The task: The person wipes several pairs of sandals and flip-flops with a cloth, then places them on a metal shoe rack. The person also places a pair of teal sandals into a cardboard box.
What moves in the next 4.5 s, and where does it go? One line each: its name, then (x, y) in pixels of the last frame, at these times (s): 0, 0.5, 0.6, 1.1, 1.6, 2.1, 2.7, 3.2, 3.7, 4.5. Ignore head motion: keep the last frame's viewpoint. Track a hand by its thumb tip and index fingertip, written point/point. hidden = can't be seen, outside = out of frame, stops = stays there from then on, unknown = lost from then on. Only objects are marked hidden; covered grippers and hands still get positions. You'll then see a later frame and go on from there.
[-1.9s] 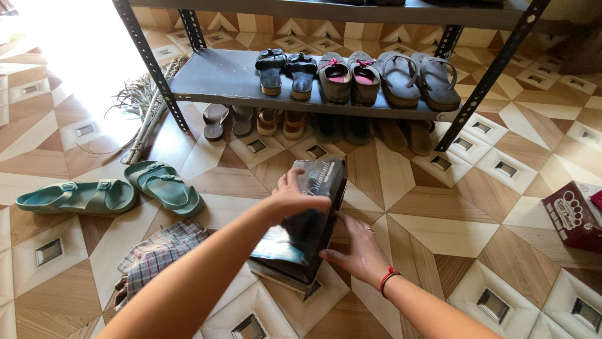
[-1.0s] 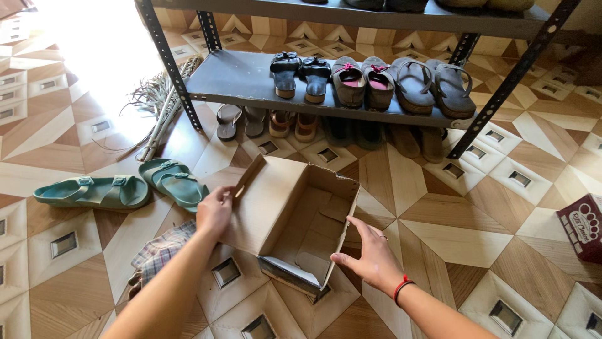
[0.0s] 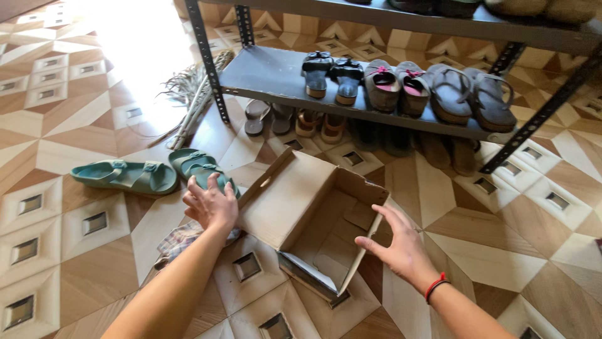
teal buckle sandal: (202, 173) (206, 177) (206, 177) (203, 170) (239, 143) (323, 169) (351, 221) (345, 231) stops
left hand: (230, 185)/(217, 176) (227, 200)/(220, 194) (225, 199)/(217, 195) (213, 188)/(199, 189) (240, 168)/(225, 170) (304, 195)/(292, 190) (320, 244)/(308, 235) (309, 246)/(314, 226) (308, 250)/(310, 241) (313, 248)/(316, 242)
right hand: (359, 243)/(376, 207) (338, 236)/(349, 210) (337, 236)/(349, 211) (343, 236)/(354, 211) (354, 232)/(365, 206) (365, 230)/(383, 195) (371, 243)/(386, 200) (365, 257)/(378, 216) (358, 266)/(369, 225) (357, 269)/(364, 228)

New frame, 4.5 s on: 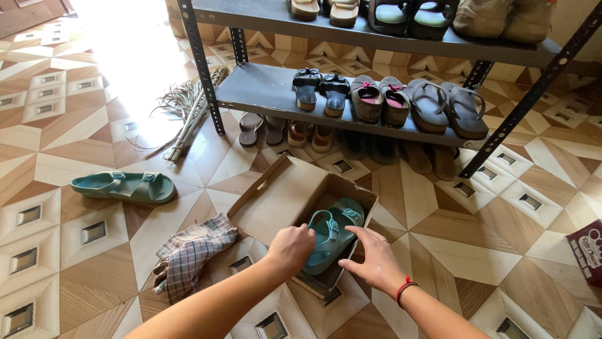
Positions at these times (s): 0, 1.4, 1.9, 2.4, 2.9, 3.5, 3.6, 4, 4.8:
teal buckle sandal: (333, 234) (338, 233) (336, 231) (320, 234) stops
teal buckle sandal: (123, 186) (123, 186) (123, 186) (123, 186) (123, 186) (115, 182) (115, 183) (116, 184) (162, 176)
left hand: (301, 248)/(304, 242) (316, 277)/(310, 249) (310, 260)/(310, 243) (287, 207)/(281, 191) (184, 189)/(158, 174) (168, 195)/(135, 181) (169, 196)/(132, 178) (163, 188)/(131, 181) (175, 189)/(162, 181)
right hand: (342, 264)/(347, 227) (343, 268)/(343, 248) (342, 267)/(342, 247) (333, 248)/(334, 228) (276, 229)/(280, 210) (258, 214)/(263, 197) (260, 213)/(265, 195) (276, 219)/(282, 201) (300, 220)/(305, 202)

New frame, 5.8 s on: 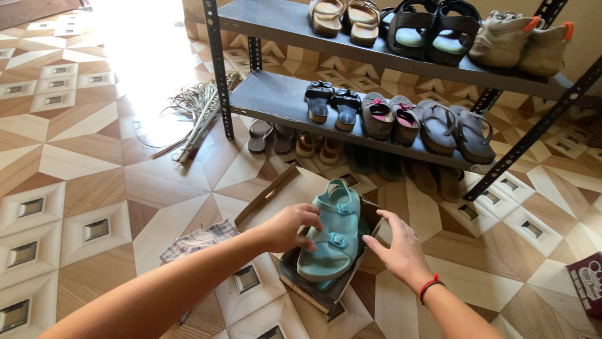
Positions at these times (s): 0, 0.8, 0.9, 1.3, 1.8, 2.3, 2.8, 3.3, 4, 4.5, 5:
cardboard shoebox with black lid: (318, 240) (318, 240) (318, 240) (318, 240) (324, 234) (335, 238) (335, 238) (332, 238) (332, 236) (298, 165) (257, 72)
teal buckle sandal: (331, 232) (340, 238) (341, 237) (341, 240) (341, 240) hidden hidden hidden hidden hidden hidden
left hand: (312, 251)/(320, 230) (316, 258)/(331, 240) (317, 259)/(331, 241) (304, 199)/(278, 169) (289, 188)/(280, 191) (364, 262)/(355, 209) (366, 277)/(365, 231) (366, 289)/(359, 238) (337, 294)/(318, 226) (280, 217)/(268, 140) (227, 84)/(199, 9)
right hand: (366, 239)/(381, 213) (338, 270)/(348, 229) (341, 274)/(348, 234) (349, 259)/(359, 237) (380, 233)/(380, 227) (386, 225)/(382, 230) (367, 240)/(378, 239) (362, 247)/(374, 241) (359, 246)/(356, 243) (329, 182)/(353, 172) (274, 88)/(296, 80)

